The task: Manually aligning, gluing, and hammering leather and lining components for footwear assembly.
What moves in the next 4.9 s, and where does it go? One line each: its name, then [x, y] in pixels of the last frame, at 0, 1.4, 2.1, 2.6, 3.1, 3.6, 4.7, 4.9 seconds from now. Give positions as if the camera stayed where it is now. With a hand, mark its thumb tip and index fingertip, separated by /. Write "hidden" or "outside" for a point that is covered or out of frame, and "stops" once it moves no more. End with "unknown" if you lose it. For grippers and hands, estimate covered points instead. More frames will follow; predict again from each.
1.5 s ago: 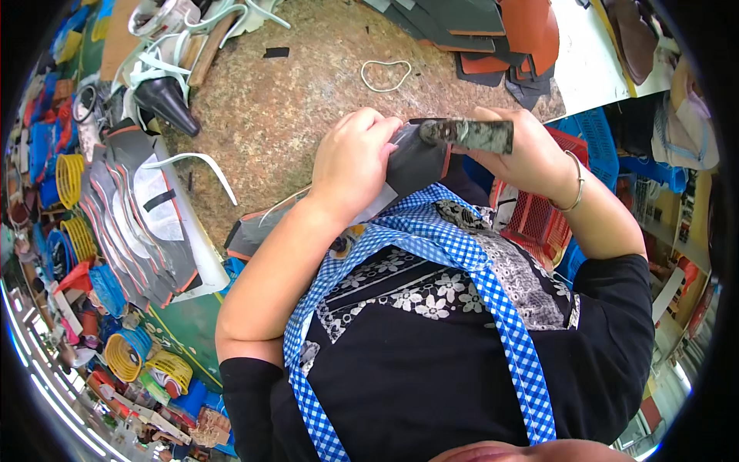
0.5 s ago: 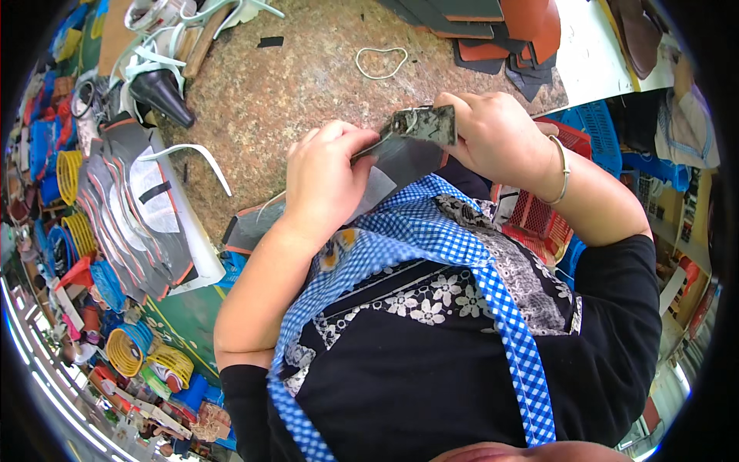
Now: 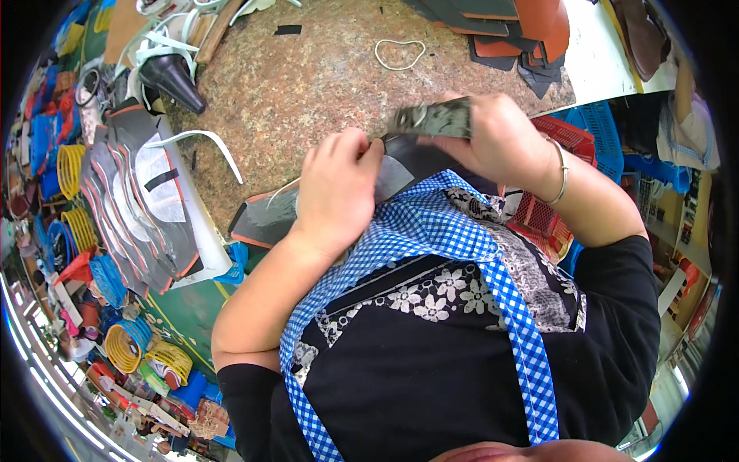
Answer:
wooden-handled hammer: [450, 120] [382, 149] [315, 174] [294, 185] [271, 204] [252, 199] [356, 45] [356, 45]
gray leather piece with white lining: [383, 180] [308, 212] [283, 228] [264, 240] [256, 245] [264, 246] [277, 130] outside
left hand: [378, 163]/[380, 151] [305, 202]/[312, 188] [281, 215]/[286, 201] [264, 216]/[263, 208] [264, 209]/[252, 201] [266, 218]/[260, 213] [197, 166]/[175, 146] [203, 129]/[188, 125]
right hand: [428, 144]/[447, 122] [382, 181]/[390, 159] [322, 212]/[334, 186] [301, 214]/[311, 188] [277, 209]/[288, 183] [264, 206]/[277, 178] [397, 133]/[371, 68] outside

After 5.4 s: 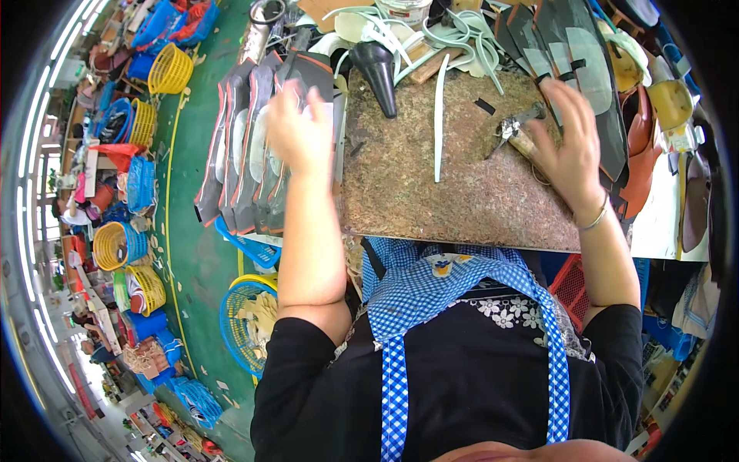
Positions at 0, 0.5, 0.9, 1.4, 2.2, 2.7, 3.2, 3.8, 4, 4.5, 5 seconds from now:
wooden-handled hammer: [523, 143] [523, 143] [523, 143] [523, 143] [586, 236] [567, 233] [557, 227] [533, 242] [523, 248] [512, 246] [481, 252]
gray leather piece with white lining: [309, 90] [336, 176] [330, 251] [465, 263] [448, 230] [442, 232] [478, 248] [483, 250] [467, 247] [457, 245] [444, 247]
gray leather piece with white lining: [261, 139] [297, 125] [303, 139] stops
left hand: [320, 98]/[305, 94] [330, 148]/[322, 146] [308, 143]/[306, 132] [465, 233]/[459, 221] [513, 228]/[528, 214] [514, 231]/[522, 225] [495, 231]/[504, 223] [483, 237]/[491, 230] [462, 227]/[476, 215] [447, 229]/[461, 218] [424, 230]/[440, 223]
right hand: [534, 121]/[546, 87] [360, 145]/[333, 126] [379, 281]/[377, 266] [511, 262]/[516, 240] [565, 243]/[576, 236] [550, 241]/[567, 234] [541, 235]/[559, 229] [522, 244]/[540, 236] [516, 249]/[536, 241] [502, 250]/[519, 239] [475, 249]/[497, 238]

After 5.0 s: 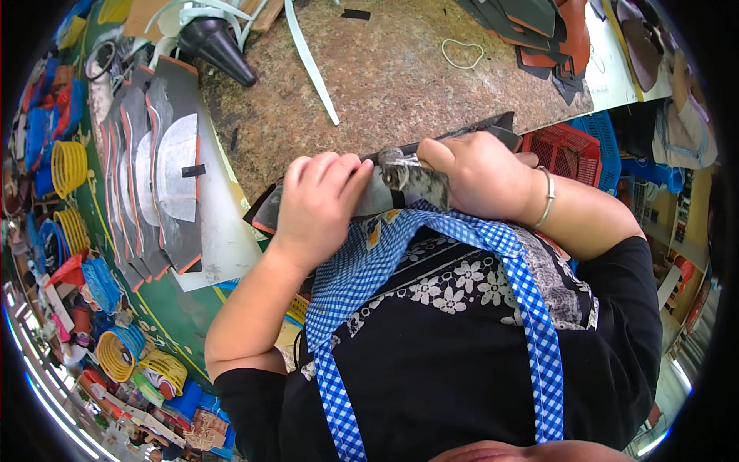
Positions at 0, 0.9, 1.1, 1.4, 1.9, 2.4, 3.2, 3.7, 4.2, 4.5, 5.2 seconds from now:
wooden-handled hammer: [425, 180] [364, 148] [349, 189] [341, 169] [313, 171] [363, 123] [440, 59] stops
gray leather piece with white lining: [381, 192] [381, 193] [372, 201] [369, 198] [368, 202] [378, 197] [378, 187] outside outside stops
gray leather piece with white lining: [176, 167] [176, 167] [176, 167] [176, 167] [176, 167] [176, 167] [186, 147] [199, 166] [248, 186] [325, 264] [413, 178]
gray leather piece with white lining: [146, 177] [146, 177] [146, 177] [146, 177] [146, 177] [146, 177] [146, 177] [157, 153] [177, 205] [175, 189] [167, 174]
left hand: [350, 185]/[363, 168] [300, 193]/[302, 178] [297, 196]/[297, 183] [288, 197]/[284, 185] [287, 194]/[272, 177] [288, 198]/[276, 190] [181, 154]/[153, 155] [191, 160]/[170, 180] [248, 185]/[217, 175] [318, 274]/[299, 238] [445, 152]/[446, 124]
right hand: [418, 178]/[437, 153] [360, 178]/[373, 151] [345, 190]/[360, 165] [336, 190]/[350, 158] [316, 189]/[327, 156] unknown

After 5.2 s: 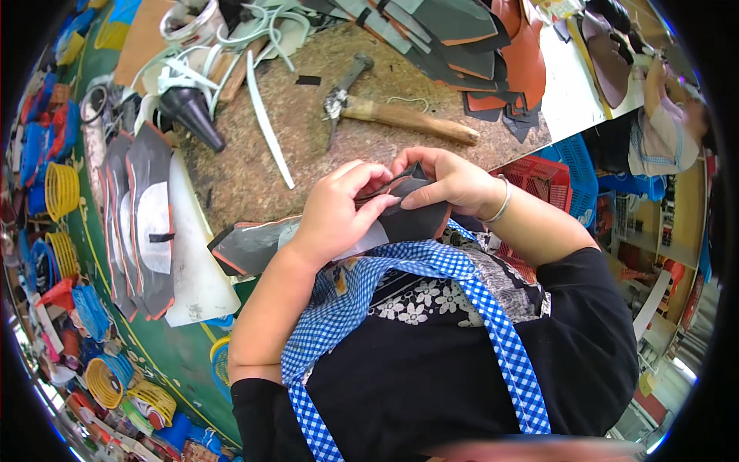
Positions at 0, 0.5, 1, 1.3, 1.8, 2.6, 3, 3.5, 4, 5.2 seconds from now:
wooden-handled hammer: [387, 114] [387, 114] [387, 114] [387, 114] [387, 114] [366, 86] [470, 165] [445, 171] [442, 154] [396, 201]
gray leather piece with white lining: [360, 231] [383, 225] [383, 236] [389, 233] [393, 237] [376, 221] [378, 220] [379, 221] [381, 218] [355, 231]
left hand: [390, 205]/[390, 179] [397, 197]/[398, 187] [401, 204]/[414, 181] [402, 203]/[407, 185] [415, 219]/[415, 203] [389, 177]/[396, 154] [399, 175]/[407, 158] [393, 180]/[397, 166] [377, 198]/[384, 179] [336, 225]/[339, 211]
right hand: [409, 210]/[395, 179] [451, 189]/[446, 179] [442, 199]/[412, 184] [441, 226]/[440, 205] [434, 226]/[447, 209] [376, 101]/[379, 81] [460, 176]/[476, 163] [444, 173]/[457, 155] [432, 177]/[446, 160] [388, 215]/[401, 193]

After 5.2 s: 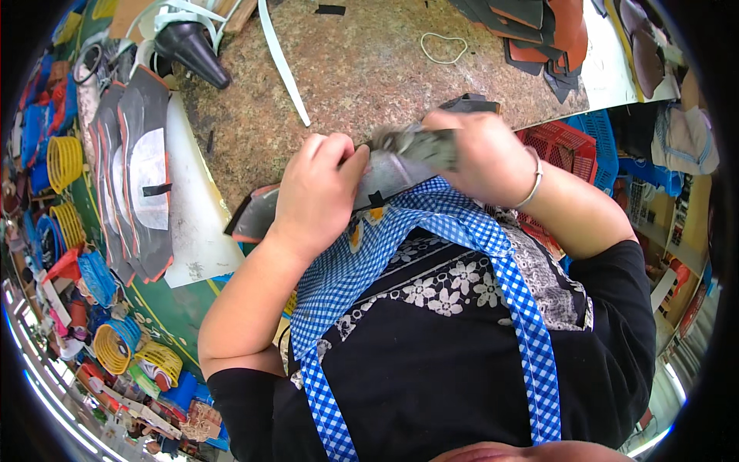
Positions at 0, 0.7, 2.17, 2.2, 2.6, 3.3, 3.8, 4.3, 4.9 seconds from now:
wooden-handled hammer: [430, 148] [358, 143] [354, 188] [348, 169] [322, 155] [300, 176] [371, 20] [401, 20] [401, 20]
gray leather piece with white lining: [379, 179] [366, 191] [390, 175] [389, 185] [383, 182] [380, 184] [402, 155] [398, 160] outside
left hand: [357, 172]/[362, 156] [316, 189]/[314, 179] [301, 199]/[306, 181] [299, 199]/[302, 180] [298, 195]/[283, 180] [300, 204]/[292, 196] [290, 206]/[270, 193] [306, 221]/[296, 214] [202, 182]/[188, 168]
right hand: [419, 163]/[436, 139] [360, 171]/[380, 147] [358, 177]/[362, 148] [353, 175]/[359, 145] [328, 178]/[335, 146] [308, 187]/[321, 157] [386, 67]/[374, 26] [422, 174]/[394, 123] unknown

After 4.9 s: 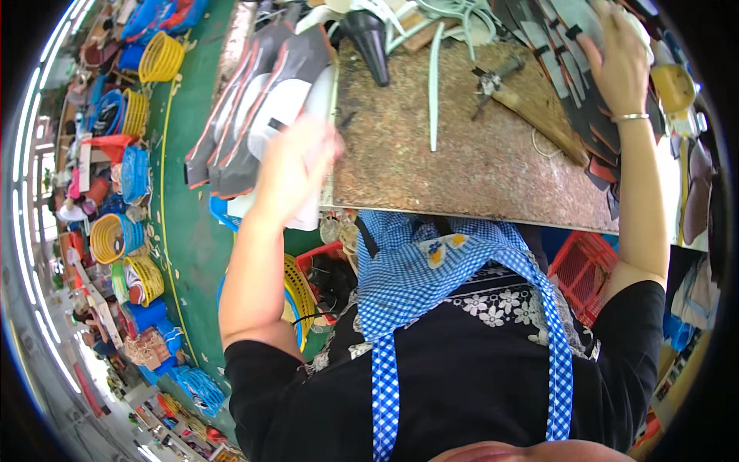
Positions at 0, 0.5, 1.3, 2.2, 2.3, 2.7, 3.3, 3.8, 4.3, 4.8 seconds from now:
wooden-handled hammer: [522, 109] [522, 109] [522, 109] [522, 109] [522, 109] [517, 98] [564, 202] [543, 219] [546, 208] [549, 213]
gray leather piece with white lining: [580, 25] [624, 114] [624, 114] [624, 114] [624, 114] hidden hidden hidden hidden hidden
gray leather piece with white lining: [275, 115] [340, 168] [443, 235] [457, 215] [463, 214] [432, 207] [429, 210] [419, 212] [458, 224] [470, 213]
stack of gray leather pieces: [231, 111] [302, 122] [266, 124] stops
left hand: [324, 148]/[318, 131] [308, 142]/[276, 114] [437, 252]/[444, 210] [460, 204]/[470, 175] [472, 204]/[486, 171] [503, 200]/[515, 186] [508, 209]/[517, 199] [489, 211]/[500, 199] [469, 206]/[478, 201] [476, 194]/[486, 184]
right hand: [590, 42]/[603, 16] [435, 153]/[391, 110] [470, 245]/[472, 219] [535, 209]/[550, 215] [543, 185]/[563, 171] [509, 109]/[518, 97] [547, 217]/[566, 209] [535, 222]/[553, 214] [528, 225]/[545, 213] [537, 224]/[550, 205]

